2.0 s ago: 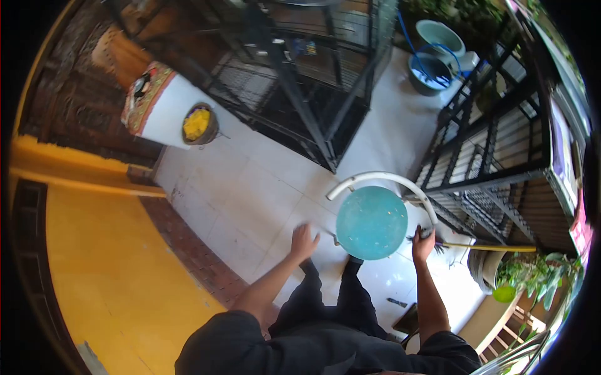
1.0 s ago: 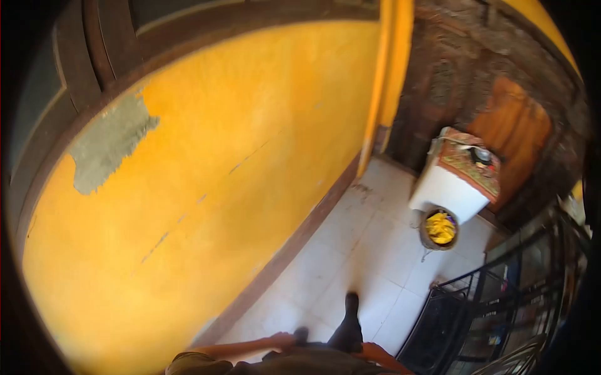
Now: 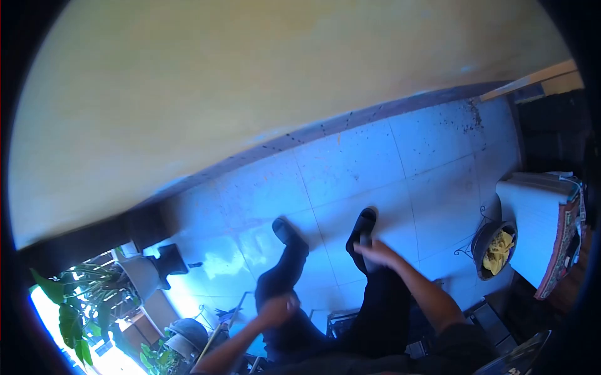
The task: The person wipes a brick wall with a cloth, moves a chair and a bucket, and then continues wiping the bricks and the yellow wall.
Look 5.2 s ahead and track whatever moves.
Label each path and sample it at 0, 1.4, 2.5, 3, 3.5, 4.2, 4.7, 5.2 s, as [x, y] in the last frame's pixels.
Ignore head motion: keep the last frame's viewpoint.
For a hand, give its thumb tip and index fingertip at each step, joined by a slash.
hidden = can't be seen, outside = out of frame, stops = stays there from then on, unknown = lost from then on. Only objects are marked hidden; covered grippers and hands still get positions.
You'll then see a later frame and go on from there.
grey cloth: [363, 242] [307, 133] [349, 122] [294, 142] [311, 130] [325, 134] [262, 153] [357, 117]
left hand: [298, 304]/[293, 304] [276, 171]/[275, 170] [282, 174]/[280, 173] [286, 176]/[284, 174] [282, 176]/[280, 174] [283, 183]/[280, 185] stops
right hand: [355, 245]/[364, 246] [305, 136]/[309, 135] [345, 123]/[349, 120] [291, 145]/[295, 139] [306, 133]/[310, 129] [317, 132]/[325, 131] [265, 160]/[265, 152] [353, 120]/[357, 115]

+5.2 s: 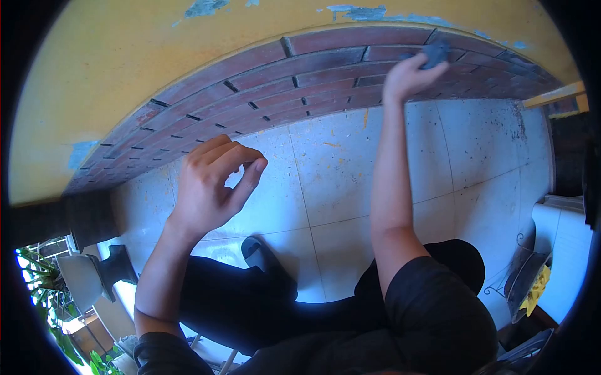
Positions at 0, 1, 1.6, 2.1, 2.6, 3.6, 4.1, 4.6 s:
grey cloth: [433, 54] [292, 98] [415, 85] [312, 114] [334, 105] [315, 117] [375, 99] [246, 135]
left hand: [259, 161]/[254, 165] [268, 141]/[262, 141] [269, 150]/[262, 149] [283, 153]/[276, 152] [282, 154]/[276, 151] [275, 158]/[274, 154] [244, 143]/[239, 140] [232, 161]/[231, 158]
right hand: [426, 56]/[432, 52] [286, 105]/[295, 94] [413, 85]/[422, 85] [317, 110]/[319, 112] [325, 111]/[338, 101] [311, 119]/[313, 119] [379, 97]/[378, 96] [244, 135]/[245, 132]

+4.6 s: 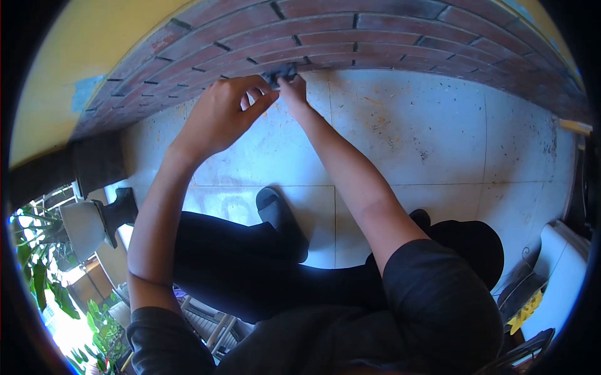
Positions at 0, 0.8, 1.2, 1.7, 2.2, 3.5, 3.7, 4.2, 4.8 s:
grey cloth: [280, 75] [252, 79] [412, 56] [278, 59] outside [360, 83] [337, 65] [248, 93] [135, 60]
left hand: [269, 97]/[267, 94] [249, 119]/[237, 121] [256, 108]/[241, 114] [253, 110]/[238, 113] [272, 95]/[257, 101] [339, 125]/[334, 119] [342, 74]/[346, 103] [246, 92]/[248, 98] [151, 61]/[125, 67]
right hand: [278, 74]/[279, 72] [252, 78]/[251, 77] [414, 55]/[413, 49] [282, 55]/[278, 52] [395, 0]/outside [370, 80]/[369, 78] [342, 64]/[339, 63] [253, 90]/[254, 94] [251, 180]/[249, 171]

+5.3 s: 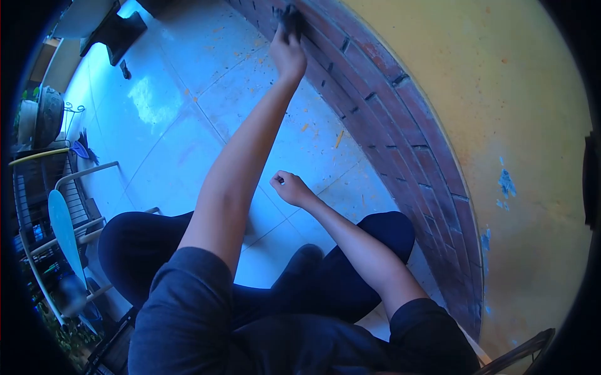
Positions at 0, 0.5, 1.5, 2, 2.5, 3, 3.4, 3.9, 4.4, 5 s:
grey cloth: [290, 21] [342, 114] [287, 57] [311, 99] [319, 87] [292, 71] [365, 150] [329, 98] [347, 132] [397, 198]
left hand: [295, 31]/[292, 23] [329, 121]/[329, 116] [289, 60]/[288, 54] [309, 100]/[311, 105] [324, 93]/[324, 95] [296, 69]/[299, 73] [362, 144]/[364, 150] [331, 99]/[329, 104] [353, 126]/[342, 125] [385, 205]/[390, 199]
right hand: [273, 180]/[274, 183] [267, 190]/[269, 188] [265, 180]/[267, 182] [263, 187]/[265, 183] [275, 191]/[276, 193] [267, 197]/[269, 198] [262, 204]/[261, 195] [276, 197]/[275, 198] [309, 177]/[311, 177] [396, 185]/[388, 175]

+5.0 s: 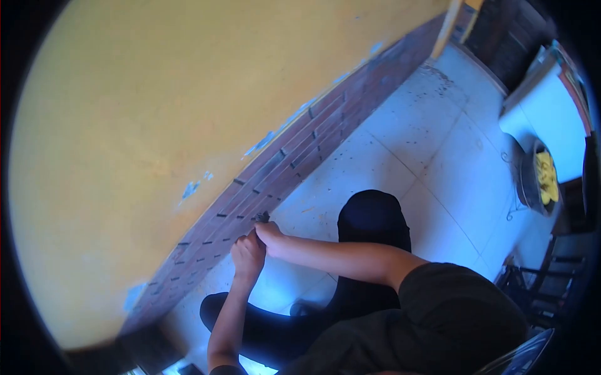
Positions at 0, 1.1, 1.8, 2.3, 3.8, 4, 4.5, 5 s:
grey cloth: [261, 220] [313, 203] [406, 47] [324, 144] [367, 88] [359, 91] [394, 68] [297, 134]
left hand: [260, 237]/[256, 233] [218, 211]/[203, 189] [218, 201]/[212, 175] [246, 202]/[243, 173] [293, 154]/[281, 132] stops
right hand: [252, 222]/[250, 225] [318, 196]/[313, 199] [404, 46]/[404, 47] [331, 133]/[322, 139] [359, 91]/[360, 89] [352, 96]/[351, 93] [387, 67]/[386, 65] [292, 161]/[294, 136]

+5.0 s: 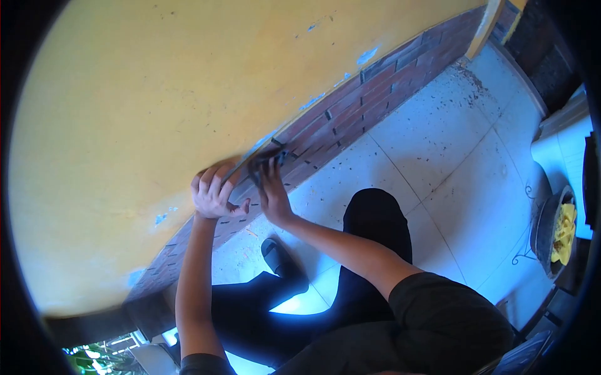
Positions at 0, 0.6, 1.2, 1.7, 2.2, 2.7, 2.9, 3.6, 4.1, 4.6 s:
grey cloth: [267, 161] [242, 197] [398, 100] [363, 146] [440, 89] [439, 51] [426, 42] [411, 58] [392, 65] [387, 65]
left hand: [248, 195]/[235, 172] [248, 201]/[234, 172] [239, 200]/[229, 178] [237, 199]/[227, 180] [239, 195]/[227, 178] [267, 179]/[251, 169] [286, 160]/[286, 168] [262, 155]/[272, 165] [265, 157]/[273, 164] [266, 158]/[275, 166]
right hand: [260, 188]/[260, 165] [243, 187]/[233, 190] [420, 101]/[403, 95] [365, 144]/[366, 141] [443, 86]/[443, 85] [434, 53]/[436, 55] [418, 46]/[423, 44] [405, 64]/[405, 64] [386, 73]/[387, 66] [379, 77]/[381, 73]

